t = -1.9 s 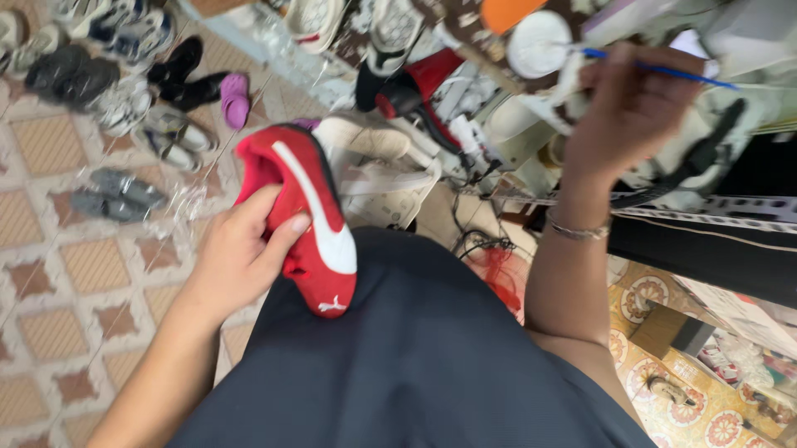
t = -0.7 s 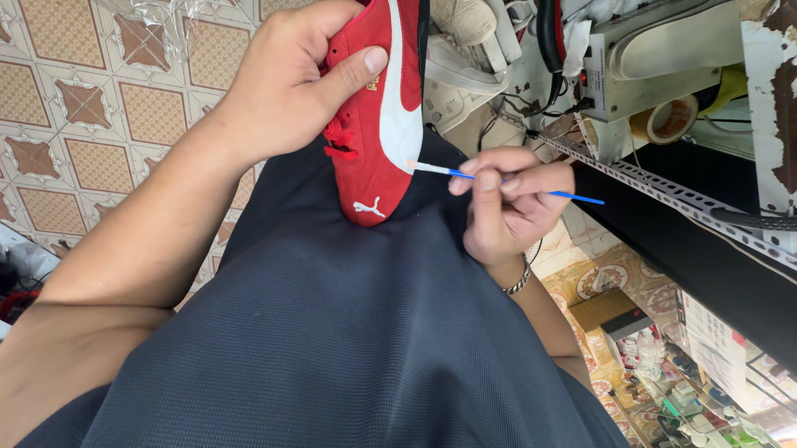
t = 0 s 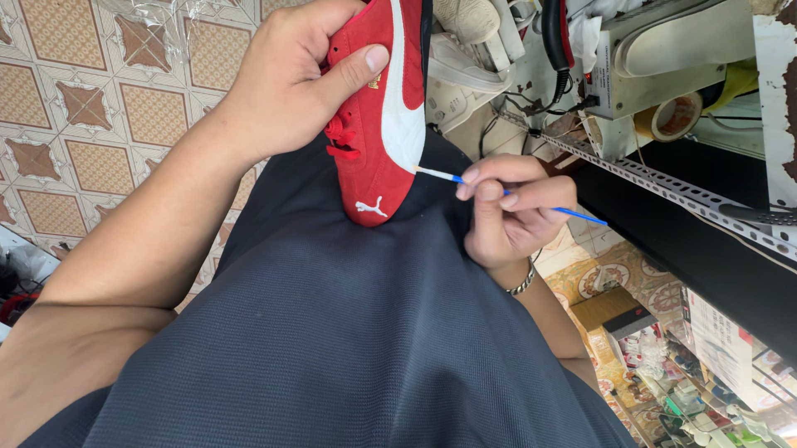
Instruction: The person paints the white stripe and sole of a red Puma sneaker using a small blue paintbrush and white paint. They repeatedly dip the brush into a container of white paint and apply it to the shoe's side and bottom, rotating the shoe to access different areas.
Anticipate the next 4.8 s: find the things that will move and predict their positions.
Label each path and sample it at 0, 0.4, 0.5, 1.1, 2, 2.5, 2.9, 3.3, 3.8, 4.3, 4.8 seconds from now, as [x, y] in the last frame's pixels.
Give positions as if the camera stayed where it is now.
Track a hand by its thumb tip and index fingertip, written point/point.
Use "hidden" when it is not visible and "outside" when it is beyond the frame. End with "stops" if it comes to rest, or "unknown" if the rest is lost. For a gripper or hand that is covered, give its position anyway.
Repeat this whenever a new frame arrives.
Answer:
red Puma sneaker: [379, 106] [377, 104] [377, 104] [376, 104] [377, 102] [380, 103] [389, 106] [395, 107] [397, 109] [402, 108] [404, 106]
small blue paintbrush: [508, 194] [509, 200] [503, 197] [508, 199] [516, 192] [518, 201] [517, 200] [514, 216] [515, 214] [512, 216] [506, 218]
left hand: [384, 52]/[385, 46] [379, 52]/[379, 52] [374, 54]/[375, 52] [367, 57]/[370, 53] [370, 56]/[371, 55] [374, 60]/[374, 58] [388, 70]/[389, 62] [397, 77]/[393, 68] [401, 81]/[397, 72] [408, 83]/[398, 74] [412, 79]/[401, 64]
right hand: [484, 170]/[520, 183] [487, 178]/[521, 190] [483, 171]/[517, 186] [483, 170]/[524, 184] [492, 161]/[536, 175] [498, 169]/[539, 181] [493, 166]/[538, 184] [493, 179]/[537, 196] [493, 168]/[538, 191] [487, 179]/[530, 200] [476, 196]/[518, 211]

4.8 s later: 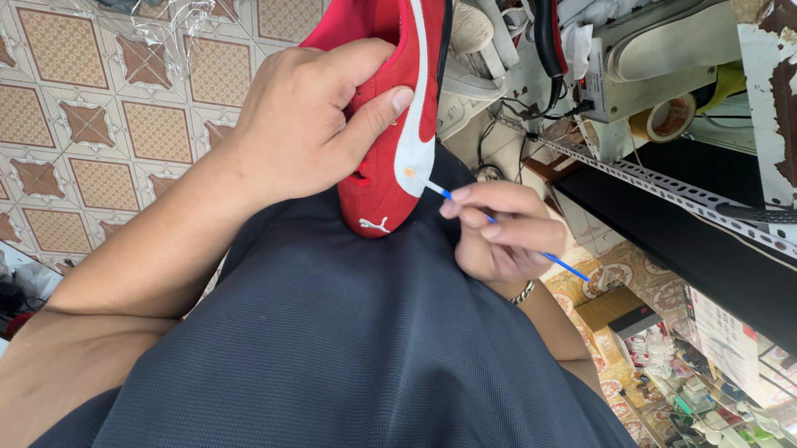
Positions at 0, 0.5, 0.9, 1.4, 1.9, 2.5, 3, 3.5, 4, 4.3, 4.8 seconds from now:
red Puma sneaker: [396, 122] [395, 123] [394, 123] [395, 124] [394, 124] [311, 85] [280, 32] [396, 97] [431, 117] [454, 122] [440, 140]
small blue paintbrush: [498, 225] [491, 224] [495, 225] [496, 223] [505, 213] outside outside outside outside outside [654, 286]
left hand: [402, 97]/[392, 82] [405, 95]/[391, 82] [405, 98]/[389, 87] [406, 100]/[390, 89] [403, 99]/[391, 86] [274, 117]/[308, 89] [239, 53]/outside [389, 147]/[411, 95] [450, 175]/[469, 138] [491, 197]/[519, 166] [474, 233]/[513, 173]
right hand: [468, 205]/[509, 218] [463, 209]/[499, 223] [462, 210]/[497, 223] [463, 200]/[500, 216] [482, 186]/[518, 204] outside outside outside outside outside [646, 261]/[702, 282]

